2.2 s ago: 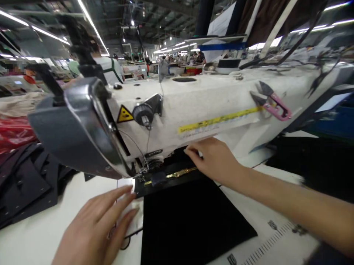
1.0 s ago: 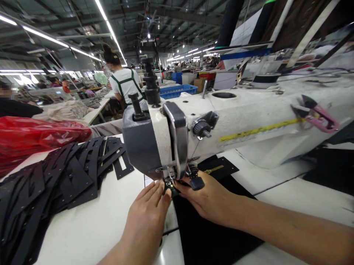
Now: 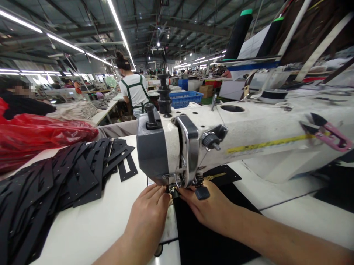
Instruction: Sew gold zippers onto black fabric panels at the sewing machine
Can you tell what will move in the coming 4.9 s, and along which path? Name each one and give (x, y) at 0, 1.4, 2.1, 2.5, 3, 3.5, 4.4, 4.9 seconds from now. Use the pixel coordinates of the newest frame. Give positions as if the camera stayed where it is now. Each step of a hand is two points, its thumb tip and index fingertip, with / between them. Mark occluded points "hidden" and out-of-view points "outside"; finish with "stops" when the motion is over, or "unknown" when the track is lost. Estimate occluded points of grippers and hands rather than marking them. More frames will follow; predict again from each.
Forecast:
black fabric panel with gold zipper: (210, 232) (206, 226) (208, 225) (207, 227) (207, 227) (206, 226) (205, 223) (212, 220)
right hand: (185, 194)/(174, 193) (185, 195)/(175, 195) (185, 195)/(175, 194) (186, 195)/(177, 196) (185, 196)/(174, 197) (185, 196)/(173, 194) (201, 175)/(203, 192) (200, 166)/(200, 182)

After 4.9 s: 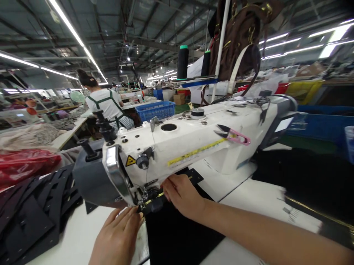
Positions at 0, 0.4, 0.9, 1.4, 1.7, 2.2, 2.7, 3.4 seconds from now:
black fabric panel with gold zipper: (177, 228) (174, 231) (171, 233) (175, 249) (177, 245) (178, 249) (176, 240) outside
left hand: (140, 219)/(142, 215) (138, 219)/(142, 221) (137, 224)/(142, 225) (140, 223)/(144, 224) (140, 220)/(144, 221) (141, 223)/(144, 226) (138, 220)/(143, 222) outside/(164, 252)
right hand: (162, 179)/(165, 194) (163, 181)/(166, 197) (162, 182)/(165, 199) (153, 213)/(142, 215) (154, 212)/(144, 215) (154, 213)/(143, 215) (154, 211)/(144, 213) (231, 226)/(238, 209)

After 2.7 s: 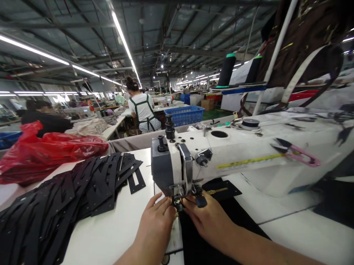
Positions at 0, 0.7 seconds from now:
black fabric panel with gold zipper: (210, 239) outside
left hand: (174, 208)/(177, 212) outside/(200, 244)
right hand: (188, 206)/(179, 205) (280, 250)/(288, 236)

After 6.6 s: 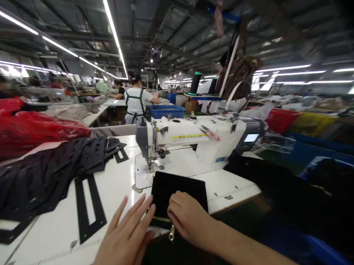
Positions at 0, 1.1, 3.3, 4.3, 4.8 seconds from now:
black fabric panel with gold zipper: (178, 196) (172, 213) (171, 194) (177, 179) (176, 179)
black slotted zipper facing strip: (90, 206) (90, 206) (138, 197) (154, 183) (154, 184)
left hand: (146, 235)/(155, 215) (143, 244)/(152, 213) (127, 196)/(138, 184) unknown
right hand: (174, 213)/(172, 216) (138, 188)/(144, 186) (162, 190)/(154, 180) (158, 185)/(152, 176) (158, 185)/(152, 177)

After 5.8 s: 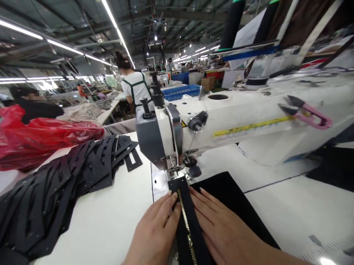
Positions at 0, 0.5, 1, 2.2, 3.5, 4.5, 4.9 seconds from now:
black fabric panel with gold zipper: (221, 213) (214, 197) (215, 190) (215, 194) (216, 197) (215, 187) (212, 182)
black slotted zipper facing strip: (186, 225) (184, 211) (184, 204) (183, 207) (185, 212) (183, 201) (182, 194)
left hand: (175, 220)/(182, 206) (172, 200)/(181, 191) (172, 201)/(181, 190) (174, 196)/(180, 188) (175, 209)/(182, 204) (173, 204)/(180, 199) (172, 193)/(178, 187)
right hand: (204, 227)/(179, 205) (198, 207)/(176, 189) (198, 205)/(176, 190) (199, 207)/(177, 188) (193, 224)/(178, 208) (191, 203)/(174, 194) (184, 193)/(170, 187)

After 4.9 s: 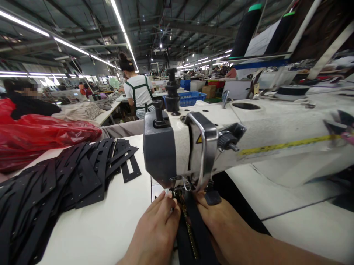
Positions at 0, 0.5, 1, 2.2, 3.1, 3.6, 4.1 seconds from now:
black fabric panel with gold zipper: (227, 206) (224, 217) (222, 214) (222, 202) (217, 189) (216, 185) (212, 188)
black slotted zipper facing strip: (189, 219) (190, 217) (190, 213) (184, 204) (184, 200) (184, 200) (181, 197)
left hand: (178, 216)/(184, 208) (181, 227)/(187, 218) (184, 230)/(189, 221) (181, 238)/(188, 230) (178, 214)/(185, 210) (173, 210)/(181, 204) (174, 205)/(179, 205)
right hand: (192, 217)/(175, 208) (191, 197)/(187, 205) (193, 189)/(192, 195) (201, 243)/(193, 243) (200, 216)/(189, 225) (197, 202)/(187, 209) unknown

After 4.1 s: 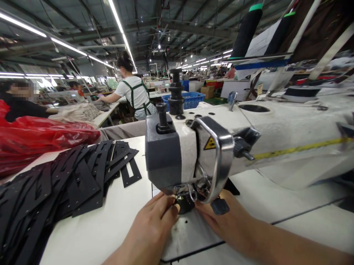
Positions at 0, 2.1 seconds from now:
black fabric panel with gold zipper: (216, 193) (244, 216)
black slotted zipper facing strip: (184, 203) (188, 217)
left hand: (177, 212)/(182, 212) (160, 241)/(174, 243)

